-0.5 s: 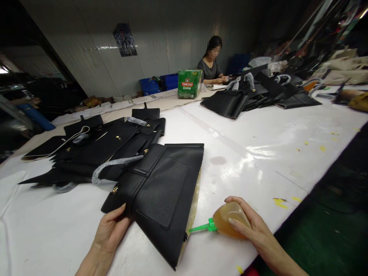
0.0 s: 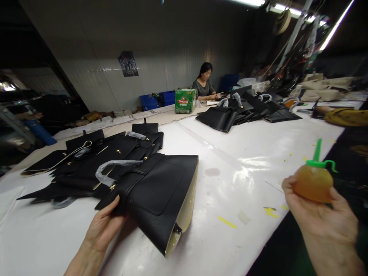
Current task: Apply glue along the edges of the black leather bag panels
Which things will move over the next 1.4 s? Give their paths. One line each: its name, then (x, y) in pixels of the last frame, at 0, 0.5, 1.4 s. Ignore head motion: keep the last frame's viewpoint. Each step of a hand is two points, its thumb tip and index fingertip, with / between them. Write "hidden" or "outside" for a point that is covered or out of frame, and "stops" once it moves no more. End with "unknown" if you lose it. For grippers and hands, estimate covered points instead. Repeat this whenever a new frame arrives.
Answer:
glue squeeze bottle with green nozzle: (313, 181) (268, 192) (237, 210)
black leather bag with wrapped handle: (156, 195) (143, 160) (153, 130)
left hand: (120, 198)/(122, 186) (109, 143)/(109, 133) (114, 105)/(112, 98)
right hand: (328, 184)/(316, 177) (273, 189)/(267, 182) (247, 223)/(240, 210)

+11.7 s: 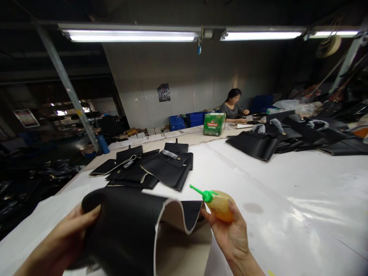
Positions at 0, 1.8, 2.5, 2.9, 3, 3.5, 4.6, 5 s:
glue squeeze bottle with green nozzle: (220, 206) (243, 245) (277, 241) (292, 267) (288, 267) (273, 251) (264, 241) (271, 259)
black leather bag with gold clasp: (138, 230) (178, 236) (183, 238) (195, 246) (194, 249) (191, 250) (189, 253) (189, 254)
right hand: (228, 199)/(222, 194) (256, 241)/(246, 234) (277, 238)/(274, 221) (296, 265)/(290, 246) (289, 268)/(286, 247) (272, 254)/(270, 235) (263, 242)/(262, 229) (270, 254)/(266, 239)

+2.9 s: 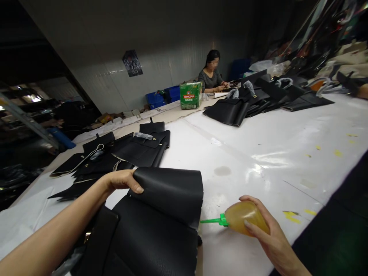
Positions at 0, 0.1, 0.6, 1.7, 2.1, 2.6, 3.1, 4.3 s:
glue squeeze bottle with green nozzle: (243, 218) (240, 219) (229, 208) (223, 201) (227, 216) (232, 216) (231, 221) (231, 239)
black leather bag with gold clasp: (151, 228) (151, 230) (150, 232) (149, 234) (149, 235) (148, 234) (148, 235) (146, 241)
right hand: (245, 217)/(244, 200) (240, 220)/(240, 202) (227, 212)/(229, 195) (221, 203)/(223, 191) (225, 213)/(225, 199) (231, 214)/(231, 199) (231, 223)/(231, 206) (232, 243)/(229, 219)

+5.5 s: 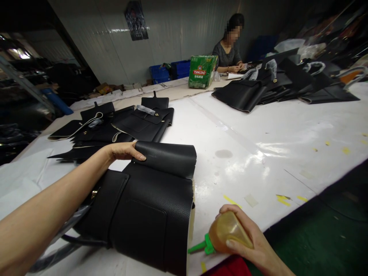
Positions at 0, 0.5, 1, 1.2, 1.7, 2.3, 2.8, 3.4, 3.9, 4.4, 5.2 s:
glue squeeze bottle with green nozzle: (227, 233) (249, 213) (307, 203) (309, 202) (304, 194) (226, 159) (215, 160) (213, 159) (212, 159) (212, 180) (212, 185)
black leather bag with gold clasp: (147, 205) (147, 191) (159, 147) (160, 159) (165, 165) (147, 170) (146, 173) (145, 178) (145, 181) (145, 189) (145, 192)
left hand: (143, 161)/(151, 154) (139, 124)/(142, 133) (124, 149)/(128, 137) (138, 157)/(140, 147) (146, 149)/(148, 142) (127, 154)/(130, 142) (127, 154)/(131, 144) (123, 156)/(128, 146) (124, 157)/(130, 146) (120, 160)/(127, 148) (126, 149)/(129, 144)
right hand: (229, 231)/(224, 208) (254, 207)/(244, 198) (328, 197)/(302, 183) (332, 197)/(303, 183) (323, 189)/(298, 176) (223, 160)/(228, 148) (214, 158)/(217, 149) (212, 158)/(215, 151) (212, 161)/(215, 152) (211, 182)/(213, 169) (210, 187)/(213, 174)

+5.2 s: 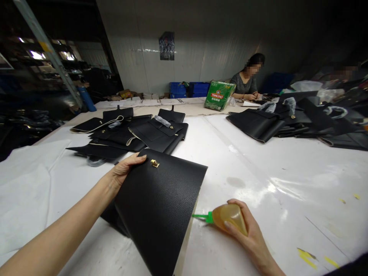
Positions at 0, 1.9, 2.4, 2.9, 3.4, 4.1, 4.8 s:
glue squeeze bottle with green nozzle: (228, 219) (249, 236) (273, 229) (254, 210) (239, 194) (233, 196) (227, 223)
black leather bag with gold clasp: (158, 209) (163, 212) (179, 180) (179, 184) (176, 185) (168, 194) (165, 196)
left hand: (148, 159)/(151, 154) (166, 157)/(166, 155) (161, 130)/(163, 123) (159, 163)/(165, 155) (162, 160)/(167, 154) stops
right hand: (227, 221)/(229, 205) (253, 233)/(250, 216) (279, 229)/(274, 210) (256, 212)/(261, 200) (237, 194)/(243, 185) (234, 193)/(237, 187) (228, 216)/(229, 206)

